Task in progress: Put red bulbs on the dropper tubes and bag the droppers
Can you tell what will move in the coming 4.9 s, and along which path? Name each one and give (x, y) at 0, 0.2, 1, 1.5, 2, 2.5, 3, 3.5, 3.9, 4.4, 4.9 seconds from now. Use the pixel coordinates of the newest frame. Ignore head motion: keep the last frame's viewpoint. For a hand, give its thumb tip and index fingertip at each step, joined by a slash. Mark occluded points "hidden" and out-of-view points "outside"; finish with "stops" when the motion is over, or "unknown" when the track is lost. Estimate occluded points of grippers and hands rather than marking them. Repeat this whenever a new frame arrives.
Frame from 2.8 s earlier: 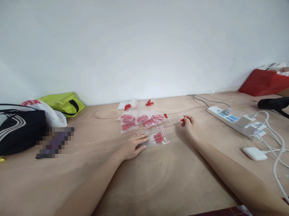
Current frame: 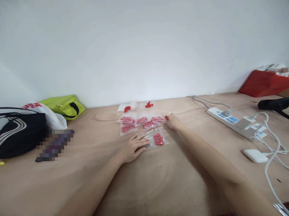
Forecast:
dropper with red bulb: (168, 119) (175, 119) (173, 126) (160, 134) hidden hidden hidden hidden hidden hidden hidden
clear zip bag of droppers: (156, 140) (156, 140) (155, 139) (155, 138) (155, 140) (154, 140) (154, 133) (159, 130) (153, 137) (150, 132) (149, 131)
clear zip bag of droppers: (149, 125) (149, 125) (149, 125) (149, 125) (149, 125) (149, 125) (149, 124) (155, 119) stops
clear zip bag of droppers: (156, 121) (156, 121) (156, 121) (156, 121) (156, 121) (156, 122) (158, 122) (167, 120) stops
clear zip bag of droppers: (159, 118) (159, 118) (159, 118) (159, 118) (159, 118) (159, 118) (166, 119) (175, 118) stops
left hand: (145, 148)/(151, 143) (145, 148)/(150, 142) (145, 148)/(150, 141) (145, 148)/(151, 141) (145, 148)/(151, 142) (143, 147)/(148, 143) (143, 137)/(147, 136) (146, 128)/(153, 129) (147, 141)/(151, 135) (144, 140)/(148, 136) (142, 137)/(145, 137)
right hand: (166, 121)/(167, 116) (171, 120)/(175, 113) (172, 125)/(176, 124) (161, 135)/(162, 134) (161, 138)/(160, 139) (154, 127)/(154, 119) (164, 123)/(160, 121) (173, 126)/(168, 120) (165, 138)/(158, 137) (162, 139)/(157, 137) (158, 136)/(157, 136)

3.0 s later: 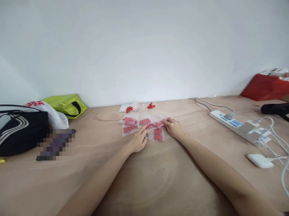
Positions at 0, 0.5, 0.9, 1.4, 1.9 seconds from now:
clear zip bag of droppers: (156, 134) (161, 131) (155, 138) (152, 133) (151, 132)
clear zip bag of droppers: (152, 125) (157, 120) stops
clear zip bag of droppers: (160, 124) (169, 122) stops
clear zip bag of droppers: (168, 121) (178, 119) stops
left hand: (145, 138)/(149, 137) (148, 129)/(155, 130) (150, 142)/(154, 136) (146, 141)/(150, 137) (145, 138)/(147, 138)
right hand: (166, 124)/(162, 122) (175, 127)/(170, 122) (168, 140)/(160, 139) (164, 141)/(159, 138) (161, 138)/(159, 137)

